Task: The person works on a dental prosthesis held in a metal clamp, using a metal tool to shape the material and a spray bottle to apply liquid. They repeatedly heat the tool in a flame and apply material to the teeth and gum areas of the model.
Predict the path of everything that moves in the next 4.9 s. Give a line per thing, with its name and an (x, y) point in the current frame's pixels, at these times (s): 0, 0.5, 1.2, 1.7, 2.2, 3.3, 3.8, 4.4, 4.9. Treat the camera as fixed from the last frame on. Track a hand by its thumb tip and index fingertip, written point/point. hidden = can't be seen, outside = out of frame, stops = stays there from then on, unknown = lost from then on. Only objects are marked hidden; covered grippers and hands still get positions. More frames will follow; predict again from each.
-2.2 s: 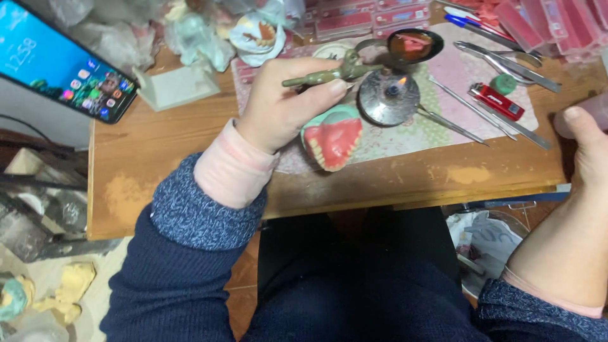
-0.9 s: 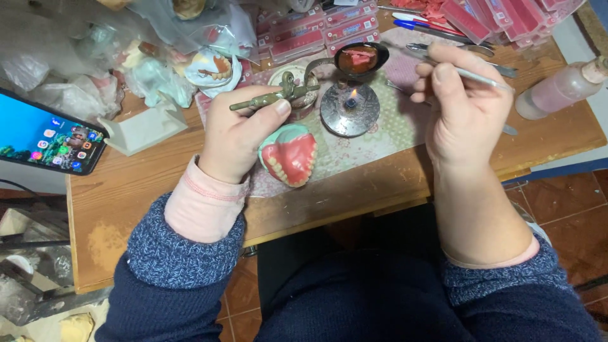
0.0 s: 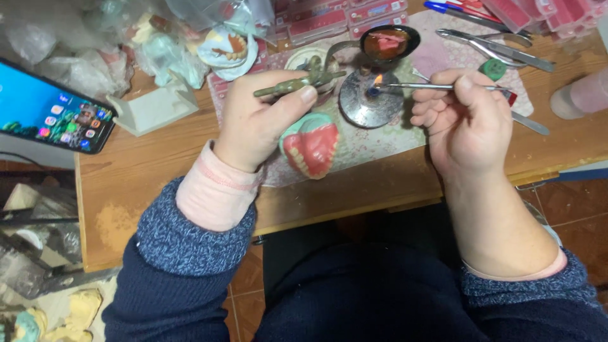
metal wax spatula: (442, 86) (387, 149) (382, 156) (447, 73) (455, 81) (388, 154) (451, 72) (386, 157) (389, 162)
left hand: (308, 94)/(316, 85) (310, 97)/(319, 97) (308, 97)/(318, 102) (311, 92)/(320, 97) stops
right hand: (468, 82)/(442, 84) (421, 145)/(397, 147) (416, 151)/(397, 153) (477, 73)/(453, 74) (479, 75)/(454, 83) (411, 154)/(393, 154) (479, 67)/(458, 75) (415, 153)/(394, 151) (405, 159)/(390, 160)

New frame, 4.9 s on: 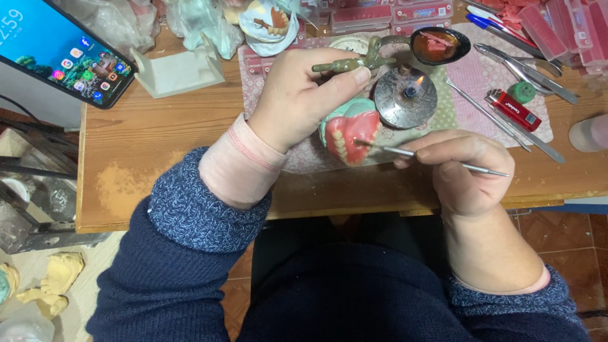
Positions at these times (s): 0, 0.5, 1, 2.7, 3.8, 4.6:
wax denture model on metal clamp: (351, 126) (351, 125) (349, 124) (352, 112) (338, 121) (338, 119)
metal wax spatula: (431, 159) (442, 154) (449, 150) (459, 128) stops
plastic squeeze bottle with nozzle: (591, 134) (591, 134) (591, 134) outside (399, 155) (406, 161)
left hand: (362, 77)/(368, 74) (362, 76)/(369, 76) (359, 76)/(364, 81) (354, 60)/(365, 55) (349, 71)/(360, 70) (346, 67)/(355, 75)
right hand: (445, 158)/(425, 157) (455, 156)/(436, 157) (473, 155)/(452, 148) outside (377, 177)/(400, 121) (384, 185)/(406, 136)

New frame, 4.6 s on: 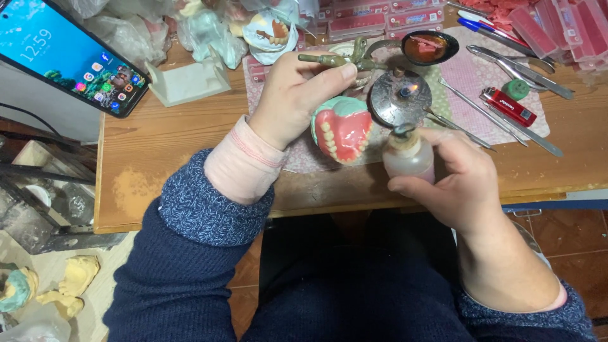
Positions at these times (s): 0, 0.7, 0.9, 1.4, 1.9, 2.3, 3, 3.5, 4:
wax denture model on metal clamp: (342, 122) (341, 120) (340, 118) (339, 118) (337, 115) (338, 110) (340, 113) (334, 109) (336, 89)
plastic squeeze bottle with nozzle: (409, 160) (401, 162) (399, 172) (390, 177) (384, 167) (429, 161) (456, 157) (406, 163) (476, 149)
left hand: (348, 73)/(357, 80) (343, 70)/(354, 71) (342, 69)/(353, 70) (342, 70)/(354, 71) (332, 70)/(344, 70) (319, 68)/(335, 71) (327, 90)/(329, 69) (313, 84)/(311, 70) (302, 93)/(299, 77)
right hand: (389, 184)/(407, 136) (382, 186)/(402, 137) (382, 193)/(398, 150) (375, 199)/(390, 153) (366, 196)/(388, 143) (402, 189)/(422, 149) (427, 178)/(457, 137) (381, 186)/(416, 135) (447, 174)/(476, 129)

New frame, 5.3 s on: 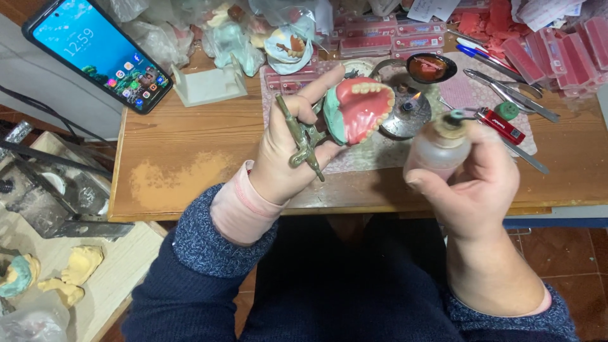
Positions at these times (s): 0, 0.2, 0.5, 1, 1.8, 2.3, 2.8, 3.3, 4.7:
wax denture model on metal clamp: (350, 111) (347, 112) (344, 113) (346, 112) (345, 114) (341, 113) (338, 106) (327, 103) (300, 133)
plastic squeeze bottle with nozzle: (437, 152) (412, 151) (422, 159) (395, 172) (416, 158) (393, 173) (410, 167) (444, 159) (437, 162)
left hand: (344, 143)/(305, 119) (344, 143)/(305, 118) (342, 143)/(301, 118) (337, 140)/(301, 122) (336, 141)/(301, 121) (334, 139)/(296, 121) (335, 138)/(291, 120) (335, 143)/(286, 113) (248, 100)/(285, 86)
right hand: (413, 175)/(444, 133) (385, 172)/(423, 127) (392, 185)/(422, 142) (372, 195)/(397, 145) (389, 184)/(418, 144) (368, 199)/(392, 147) (380, 194)/(412, 144) (418, 191)/(462, 137) (416, 191)/(452, 141)

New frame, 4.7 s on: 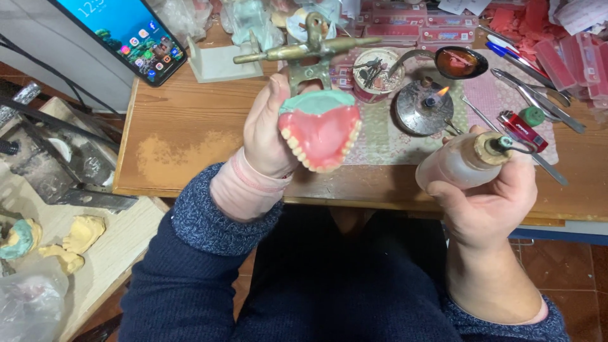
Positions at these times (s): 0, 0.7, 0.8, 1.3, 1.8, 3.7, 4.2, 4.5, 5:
wax denture model on metal clamp: (319, 119) (331, 120) (333, 121) (332, 122) (330, 125) (303, 128) (304, 125) (325, 141) (355, 188)
plastic squeeze bottle with nozzle: (462, 162) (398, 172) (382, 176) (404, 168) (373, 183) hidden hidden hidden (600, 161)
left hand: (269, 77)/(307, 67) (286, 79)/(314, 93) (291, 81)/(318, 90) (296, 84)/(326, 88) (299, 94)/(334, 61) (276, 75)/(296, 93) (279, 77)/(292, 88) (297, 87)/(321, 85) (364, 137)/(383, 137)
right hand: (436, 191)/(480, 142) (374, 198)/(411, 141) (358, 204)/(391, 143) (374, 196)/(404, 149) (352, 209)/(374, 157) unknown

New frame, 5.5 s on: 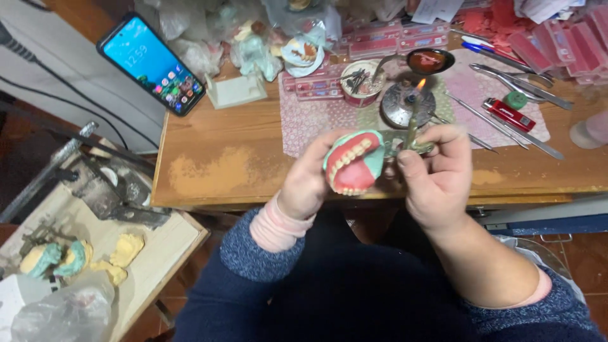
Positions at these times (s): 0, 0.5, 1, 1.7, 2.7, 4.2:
wax denture model on metal clamp: (359, 160) (336, 159) (336, 154) (351, 149) (349, 150) (346, 151)
thin metal carving tool: (487, 122) (487, 122) (487, 122) (501, 125) (439, 150) (435, 148)
left hand: (342, 165)/(355, 136) (355, 181)/(332, 120) (355, 173)/(329, 121) (360, 166)/(350, 123) (353, 167)/(347, 124) (351, 167)/(344, 125)
right hand: (400, 157)/(419, 144) (372, 192)/(387, 184) (386, 190)/(398, 173) (517, 141)/(522, 129) (390, 145)/(394, 140) (384, 146)/(390, 142)

